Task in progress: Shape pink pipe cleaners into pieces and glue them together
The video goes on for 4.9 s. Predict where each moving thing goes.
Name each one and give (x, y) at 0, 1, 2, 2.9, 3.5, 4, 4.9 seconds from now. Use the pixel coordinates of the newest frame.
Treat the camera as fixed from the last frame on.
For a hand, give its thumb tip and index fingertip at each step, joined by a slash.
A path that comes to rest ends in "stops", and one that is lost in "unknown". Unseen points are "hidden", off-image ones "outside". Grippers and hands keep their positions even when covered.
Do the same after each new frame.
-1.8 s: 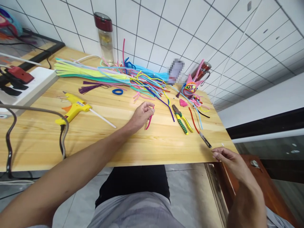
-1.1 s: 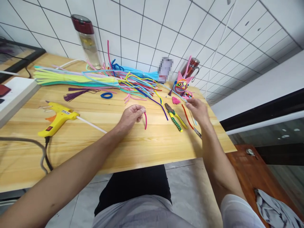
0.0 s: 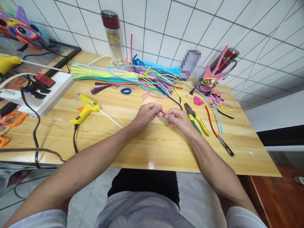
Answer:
pink pipe cleaner mask with multicolored eyes: (215, 98) (215, 98) (215, 98) (215, 98) (215, 98) (215, 98) (232, 98)
short dark pink pipe cleaner: (163, 113) (166, 113) (162, 110) (163, 107) (192, 99) hidden hidden
short dark pink pipe cleaner: (163, 113) (166, 113) (163, 110) (163, 107) (156, 107) (165, 110) (162, 107)
left hand: (165, 104)/(160, 112) (161, 107)/(155, 112) (164, 107)/(159, 113) (159, 100)/(158, 105) (162, 104)/(160, 108) (164, 114)/(166, 114) (165, 116)/(166, 111)
right hand: (163, 116)/(166, 120) (178, 110)/(176, 113) (166, 113)/(165, 116) (167, 111)/(168, 115) (195, 106)/(195, 110) (205, 104)/(203, 103) (240, 101)/(239, 101)

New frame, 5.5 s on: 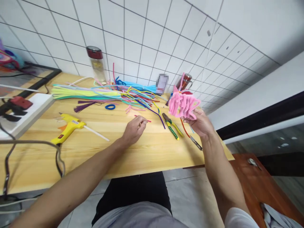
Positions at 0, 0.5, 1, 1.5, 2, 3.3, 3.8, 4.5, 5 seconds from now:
pink pipe cleaner mask with multicolored eyes: (183, 105) (148, 114) (149, 123) (153, 120) (151, 127) (149, 130) (148, 124) (148, 115) (148, 114)
left hand: (146, 121)/(146, 125) (144, 116)/(141, 116) (146, 119)/(147, 121) (148, 121)/(147, 119) (148, 122)/(148, 120) (151, 126)/(149, 122) (147, 120)/(147, 117) stops
right hand: (187, 110)/(186, 112) (157, 113)/(155, 117) (155, 118)/(153, 116) (160, 115)/(160, 115) (155, 119)/(154, 116) (153, 122)/(152, 121) (151, 124)/(151, 122) (157, 122)/(157, 118) (156, 121)/(155, 119)

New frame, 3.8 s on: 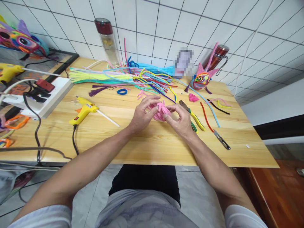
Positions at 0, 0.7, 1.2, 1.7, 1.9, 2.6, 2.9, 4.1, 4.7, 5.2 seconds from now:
pink pipe cleaner mask with multicolored eyes: (161, 111) (162, 101) (161, 100) (161, 100) (161, 101) (162, 107) (162, 109) (164, 107) (165, 109) (164, 105)
left hand: (160, 107)/(161, 104) (159, 103)/(159, 106) (159, 105)/(158, 104) (162, 108)/(158, 103) (164, 109)/(159, 104) (164, 108)/(160, 110) (164, 108)/(160, 110) (165, 110)/(161, 111) (165, 109)/(162, 108) (160, 109)/(158, 103)
right hand: (165, 112)/(165, 110) (173, 110)/(174, 105) (172, 109)/(170, 106) (168, 110)/(168, 110) (166, 111)/(166, 110) (166, 109)/(166, 113) (165, 109)/(164, 112) (168, 107)/(169, 106) (172, 106)/(172, 105) (172, 105)/(172, 102)

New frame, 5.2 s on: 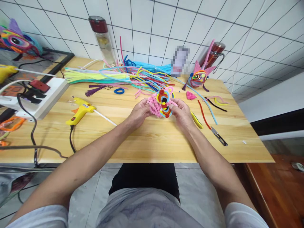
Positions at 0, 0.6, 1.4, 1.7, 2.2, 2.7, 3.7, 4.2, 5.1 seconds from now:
pink pipe cleaner mask with multicolored eyes: (161, 104) (163, 110) (162, 116) (163, 110) (161, 114) (160, 114) (166, 112) (169, 111) (158, 105)
left hand: (157, 107)/(155, 102) (161, 108)/(161, 107) (163, 112)/(163, 111) (162, 111)/(161, 110) (163, 110)/(161, 111) (162, 109)/(159, 113) (161, 109)/(161, 114) (161, 114)/(159, 111) (162, 111)/(159, 109)
right hand: (169, 104)/(169, 100) (170, 104)/(169, 99) (162, 110)/(160, 103) (160, 111)/(161, 101) (161, 111)/(160, 102) (161, 109)/(158, 103) (167, 105)/(163, 103) unknown

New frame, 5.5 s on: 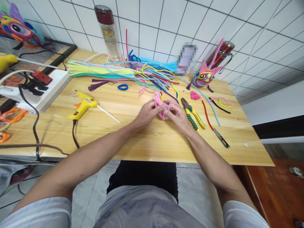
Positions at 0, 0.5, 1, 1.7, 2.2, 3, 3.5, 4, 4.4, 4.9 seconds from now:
pink pipe cleaner mask with multicolored eyes: (161, 106) (164, 107) (166, 105) (169, 102) (168, 105) (166, 108) stops
left hand: (167, 105)/(164, 110) (166, 104)/(162, 110) (170, 110)/(162, 111) (163, 106)/(159, 106) (169, 110)/(161, 100) (168, 112)/(165, 103) (165, 113)/(163, 102) (164, 113)/(163, 103) (169, 109)/(165, 105) (168, 109)/(165, 105)
right hand: (163, 111)/(163, 112) (171, 105)/(169, 108) (170, 105)/(169, 108) (174, 102)/(172, 101) (168, 107)/(169, 105) (166, 108)/(166, 109) (168, 107)/(170, 110) (169, 108)/(171, 110) (164, 109)/(167, 110) (166, 106)/(169, 110)

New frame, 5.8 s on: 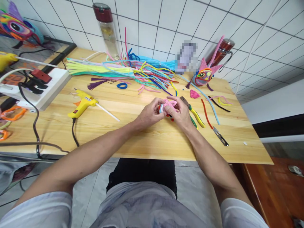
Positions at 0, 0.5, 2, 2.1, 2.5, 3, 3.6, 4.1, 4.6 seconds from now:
pink pipe cleaner mask with multicolored eyes: (168, 107) (168, 111) (171, 108) (171, 109) (168, 110) (169, 111) (168, 111) (168, 113) (164, 113)
left hand: (169, 113)/(166, 105) (165, 111)/(163, 107) (166, 111)/(165, 109) (164, 110)/(165, 110) (164, 106)/(161, 108) (163, 107)/(159, 110) (162, 107)/(161, 108) (163, 104)/(160, 110) (162, 103)/(160, 110)
right hand: (164, 107)/(166, 99) (163, 111)/(165, 110) unknown

